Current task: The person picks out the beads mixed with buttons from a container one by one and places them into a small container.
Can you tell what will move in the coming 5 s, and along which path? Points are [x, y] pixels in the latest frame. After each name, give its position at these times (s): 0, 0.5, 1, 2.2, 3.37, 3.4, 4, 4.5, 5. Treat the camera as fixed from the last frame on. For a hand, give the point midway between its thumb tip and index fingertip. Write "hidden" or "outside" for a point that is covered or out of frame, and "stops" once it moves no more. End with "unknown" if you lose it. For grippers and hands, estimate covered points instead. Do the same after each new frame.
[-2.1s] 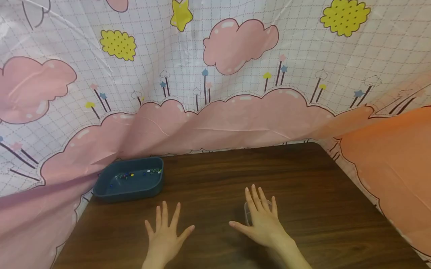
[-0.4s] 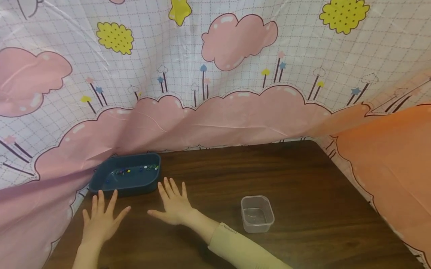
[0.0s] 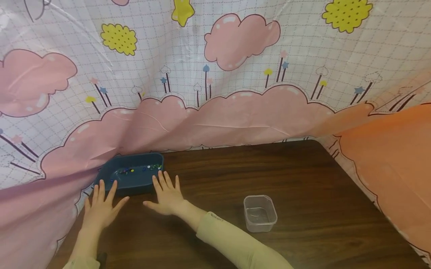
dark blue plastic tray: [129, 174] [129, 174] [129, 174] hidden [134, 177] [134, 177] [136, 180] [139, 182] [142, 184]

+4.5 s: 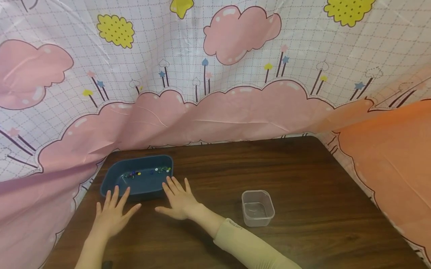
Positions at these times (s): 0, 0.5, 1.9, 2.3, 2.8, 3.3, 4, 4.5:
dark blue plastic tray: [137, 178] [140, 180] hidden [150, 188] [154, 192] [157, 194] [164, 197] [168, 199]
green glass bead: hidden hidden hidden hidden [148, 190] [151, 192] [156, 195] [156, 198]

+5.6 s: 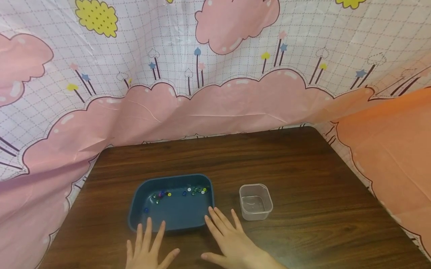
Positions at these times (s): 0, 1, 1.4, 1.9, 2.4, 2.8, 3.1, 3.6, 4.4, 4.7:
dark blue plastic tray: [172, 203] [181, 209] [185, 210] [187, 212] stops
green glass bead: [157, 202] [168, 206] [170, 208] [173, 210] stops
left hand: [176, 233] [187, 241] [191, 245] [194, 248] [195, 248] [194, 246] [192, 241] [180, 230] [166, 215] [169, 212]
right hand: [207, 232] [218, 239] [222, 241] [225, 243] [226, 243] [227, 244] [228, 241] [236, 230] [261, 201] [261, 198]

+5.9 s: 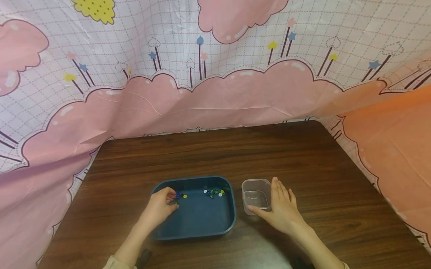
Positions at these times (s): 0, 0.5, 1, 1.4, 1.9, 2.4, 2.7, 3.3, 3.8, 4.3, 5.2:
green glass bead: [176, 203] [175, 205] [175, 205] [174, 204] [174, 205] [174, 205] [178, 204] [184, 202] [192, 201] [200, 199] [217, 197]
left hand: [181, 200] [182, 202] [181, 203] [181, 203] [181, 203] [181, 203] [183, 204] [189, 201] [197, 199] [205, 198] [221, 195]

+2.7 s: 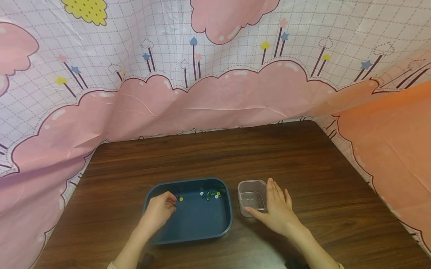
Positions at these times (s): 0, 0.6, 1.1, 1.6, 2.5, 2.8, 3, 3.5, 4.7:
green glass bead: [174, 205] [181, 203] [189, 201] [197, 199] [213, 196] [217, 195] [219, 195] [225, 194] [245, 190]
left hand: [180, 205] [186, 202] [194, 199] [202, 198] [218, 195] [221, 194] [222, 194] [229, 193] [249, 189]

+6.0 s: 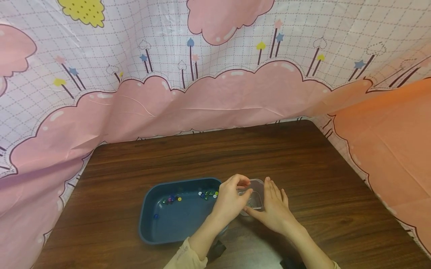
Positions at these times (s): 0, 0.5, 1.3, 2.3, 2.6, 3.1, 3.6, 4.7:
left hand: [253, 185] [251, 185] [246, 188] [236, 189] [229, 190] [217, 191] [205, 191] [173, 200]

